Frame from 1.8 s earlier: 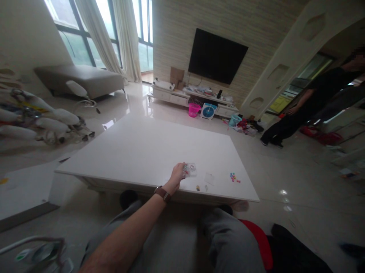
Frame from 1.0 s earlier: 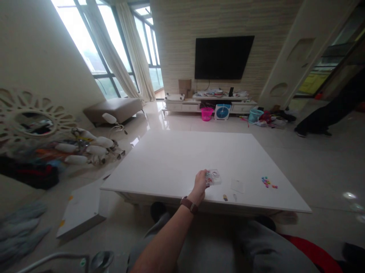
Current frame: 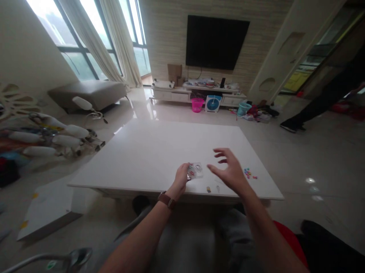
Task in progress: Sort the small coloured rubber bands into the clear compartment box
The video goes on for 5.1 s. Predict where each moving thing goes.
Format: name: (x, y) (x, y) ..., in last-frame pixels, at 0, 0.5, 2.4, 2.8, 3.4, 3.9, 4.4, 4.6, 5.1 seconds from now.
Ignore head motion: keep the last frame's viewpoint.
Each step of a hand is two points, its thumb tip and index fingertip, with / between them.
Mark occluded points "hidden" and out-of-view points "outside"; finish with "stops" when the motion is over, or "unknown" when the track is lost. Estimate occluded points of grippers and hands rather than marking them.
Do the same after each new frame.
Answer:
clear plastic compartment box: (194, 171) (200, 174) (200, 184) stops
bunch of green rubber bands: hidden (196, 170) (197, 181) (197, 181) (197, 181) (197, 181) (198, 180) hidden hidden
bunch of red rubber bands: hidden (197, 176) (198, 187) stops

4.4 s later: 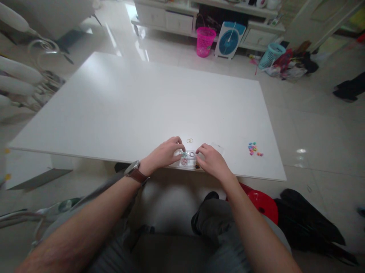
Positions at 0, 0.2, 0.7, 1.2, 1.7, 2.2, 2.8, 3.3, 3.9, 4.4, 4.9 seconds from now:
bunch of green rubber bands: (185, 155) hidden hidden hidden hidden (169, 139) (170, 136) stops
bunch of red rubber bands: (184, 162) (184, 162) (184, 162) (184, 162) (184, 162) (184, 162) (184, 162) hidden hidden (175, 144) (177, 142)
left hand: (181, 154)/(184, 153) (182, 155)/(186, 155) (183, 159)/(183, 158) (183, 159)/(182, 158) (183, 156)/(182, 157) (170, 141)/(171, 140) (178, 152)/(179, 154) (179, 164)/(182, 163) (183, 163)/(181, 164) (176, 144)/(176, 147) (174, 146)/(176, 146)
right hand: (196, 156)/(195, 156) (190, 162)/(190, 157) stops

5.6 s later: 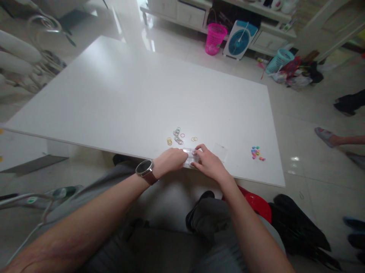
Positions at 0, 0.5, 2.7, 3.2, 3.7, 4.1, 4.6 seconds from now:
left hand: (182, 161)/(181, 162) (183, 154)/(183, 157) (182, 179)/(186, 162) (181, 171)/(185, 157) unknown
right hand: (193, 163)/(194, 157) (192, 164)/(195, 159) (138, 179)/(146, 165) (141, 181)/(147, 165) (184, 145)/(183, 141) (196, 146)/(199, 147) (197, 148)/(195, 144)

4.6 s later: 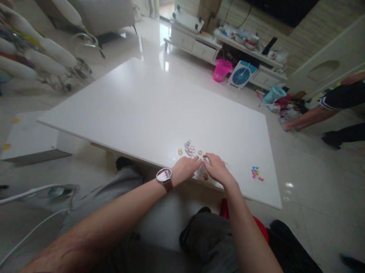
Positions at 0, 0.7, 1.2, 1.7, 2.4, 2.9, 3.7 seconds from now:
left hand: (194, 173)/(199, 165) (187, 170)/(192, 163) (186, 173)/(186, 164) (189, 174)/(190, 164) (188, 174)/(189, 165) stops
right hand: (204, 161)/(202, 157) (172, 174)/(165, 176) (168, 182)/(166, 167) (169, 184)/(167, 170) (169, 185)/(170, 175) stops

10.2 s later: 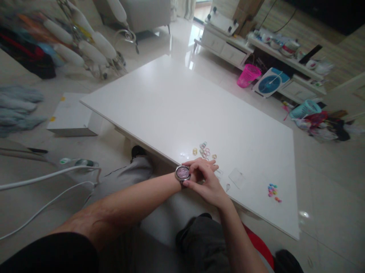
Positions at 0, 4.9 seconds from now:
right hand: (184, 183)/(189, 176) (184, 183)/(186, 169)

